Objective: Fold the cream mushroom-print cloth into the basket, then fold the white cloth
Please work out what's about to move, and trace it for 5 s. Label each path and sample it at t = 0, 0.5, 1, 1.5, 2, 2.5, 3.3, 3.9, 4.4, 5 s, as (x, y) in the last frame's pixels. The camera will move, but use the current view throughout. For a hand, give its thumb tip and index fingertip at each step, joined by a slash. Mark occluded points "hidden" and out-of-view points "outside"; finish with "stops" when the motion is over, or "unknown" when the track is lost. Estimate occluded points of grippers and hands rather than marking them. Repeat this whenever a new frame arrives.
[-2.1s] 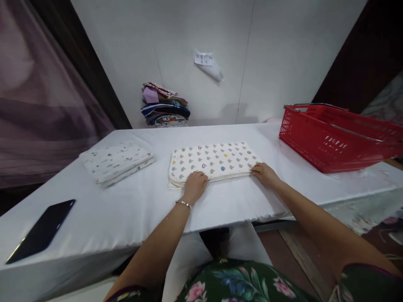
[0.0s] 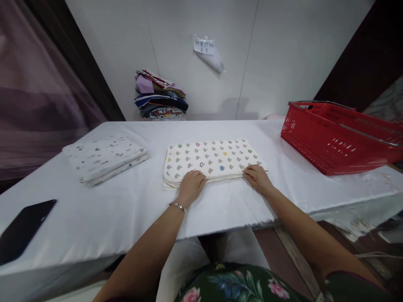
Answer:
left hand: (206, 179)/(206, 181) (206, 182)/(206, 180) (201, 184)/(199, 181) (200, 182)/(198, 183) (186, 184)/(187, 185) (179, 187)/(181, 184) (176, 189)/(180, 185) (172, 186)/(178, 182) (173, 190)/(178, 184) (166, 181)/(165, 181)
right hand: (245, 174)/(242, 173) (244, 175)/(241, 172) (232, 178)/(229, 175) (207, 181)/(206, 180) (208, 182)/(206, 181) (194, 184)/(194, 184) (194, 189)/(192, 184) (195, 184)/(191, 182) (196, 186)/(191, 185) (195, 186)/(190, 185)

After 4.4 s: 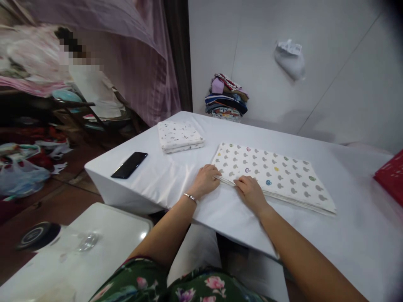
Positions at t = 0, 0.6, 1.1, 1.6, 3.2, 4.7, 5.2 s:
cream mushroom-print cloth: (269, 174) (269, 172) (269, 173) (264, 168) (257, 167) (275, 176) (268, 175)
left hand: (217, 179)/(221, 176) (213, 169)/(212, 169) (211, 171)/(210, 172) (234, 178)/(238, 173) (235, 178)/(236, 175) (238, 151)/(233, 149) (236, 150)/(230, 150)
right hand: (237, 185)/(233, 183) (237, 185)/(232, 183) (236, 185)/(230, 182) (238, 184)/(234, 180) (322, 201)/(333, 209) unknown

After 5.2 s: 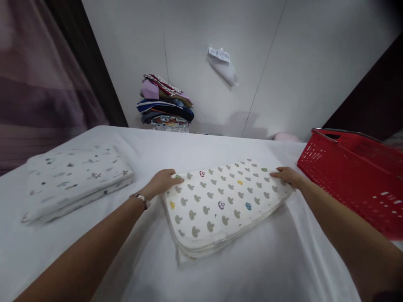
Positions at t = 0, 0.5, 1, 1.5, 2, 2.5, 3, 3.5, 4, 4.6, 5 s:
cream mushroom-print cloth: (225, 200) (214, 192) (216, 196) (213, 199) (212, 199) (213, 202) (214, 201) stops
left hand: (182, 181)/(176, 181) (175, 180)/(172, 179) (155, 209)/(156, 205) (162, 222)/(166, 221) (167, 220)/(173, 216) (166, 223)/(173, 219) (170, 224)/(175, 219) (174, 223)/(174, 216) (173, 216)/(177, 214) (172, 218)/(180, 211) (172, 215)/(179, 208)
right hand: (268, 175)/(270, 173) (255, 166)/(258, 161) (207, 235)/(203, 229) (192, 236)/(193, 239) (189, 244)/(187, 237) (194, 236)/(193, 235) (193, 236)/(191, 235) (190, 235)/(190, 237) (188, 240)/(190, 235) (191, 236)/(191, 235) (192, 233)/(193, 230)

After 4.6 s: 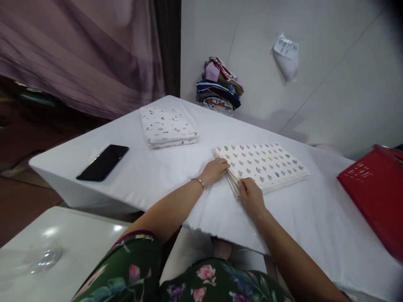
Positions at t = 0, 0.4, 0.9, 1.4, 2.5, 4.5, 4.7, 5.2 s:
left hand: (226, 170)/(231, 168) (226, 168)/(230, 166) (226, 172)/(230, 173) (224, 172)/(229, 172) (221, 168)/(222, 170) (227, 154)/(214, 150) unknown
right hand: (241, 183)/(238, 184) (239, 184)/(238, 183) (242, 184)/(239, 178) (241, 186)/(234, 183) (237, 193)/(233, 187) stops

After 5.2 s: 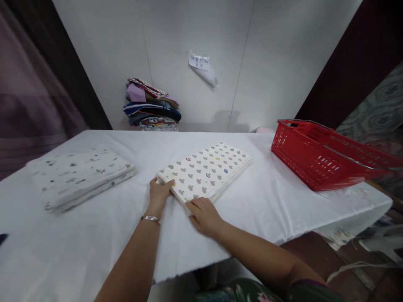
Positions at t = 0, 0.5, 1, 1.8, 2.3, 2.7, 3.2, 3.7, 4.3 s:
right hand: (191, 217)/(185, 205) (202, 213)/(194, 206) (220, 201)/(212, 194) (217, 202)/(210, 196) (195, 206)/(195, 208) (194, 212)/(194, 210) (193, 214)/(189, 208) (193, 214)/(187, 208) (194, 213)/(187, 206)

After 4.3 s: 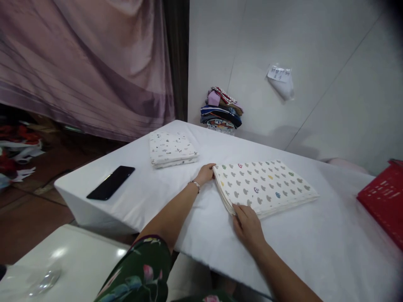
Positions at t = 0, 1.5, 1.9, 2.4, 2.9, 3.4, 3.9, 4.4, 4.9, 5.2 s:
cream mushroom-print cloth: (263, 186) (263, 187) (262, 187) (262, 187) (262, 185) (261, 185) (254, 183) (250, 185) stops
right hand: (237, 217)/(232, 206) (234, 217)/(231, 206) (234, 218)/(231, 207) (233, 216)/(230, 207) (231, 216)/(230, 208) (233, 217)/(231, 207) (303, 193)/(298, 188) (310, 188)/(311, 191) (310, 188)/(311, 191) (308, 186)/(307, 187)

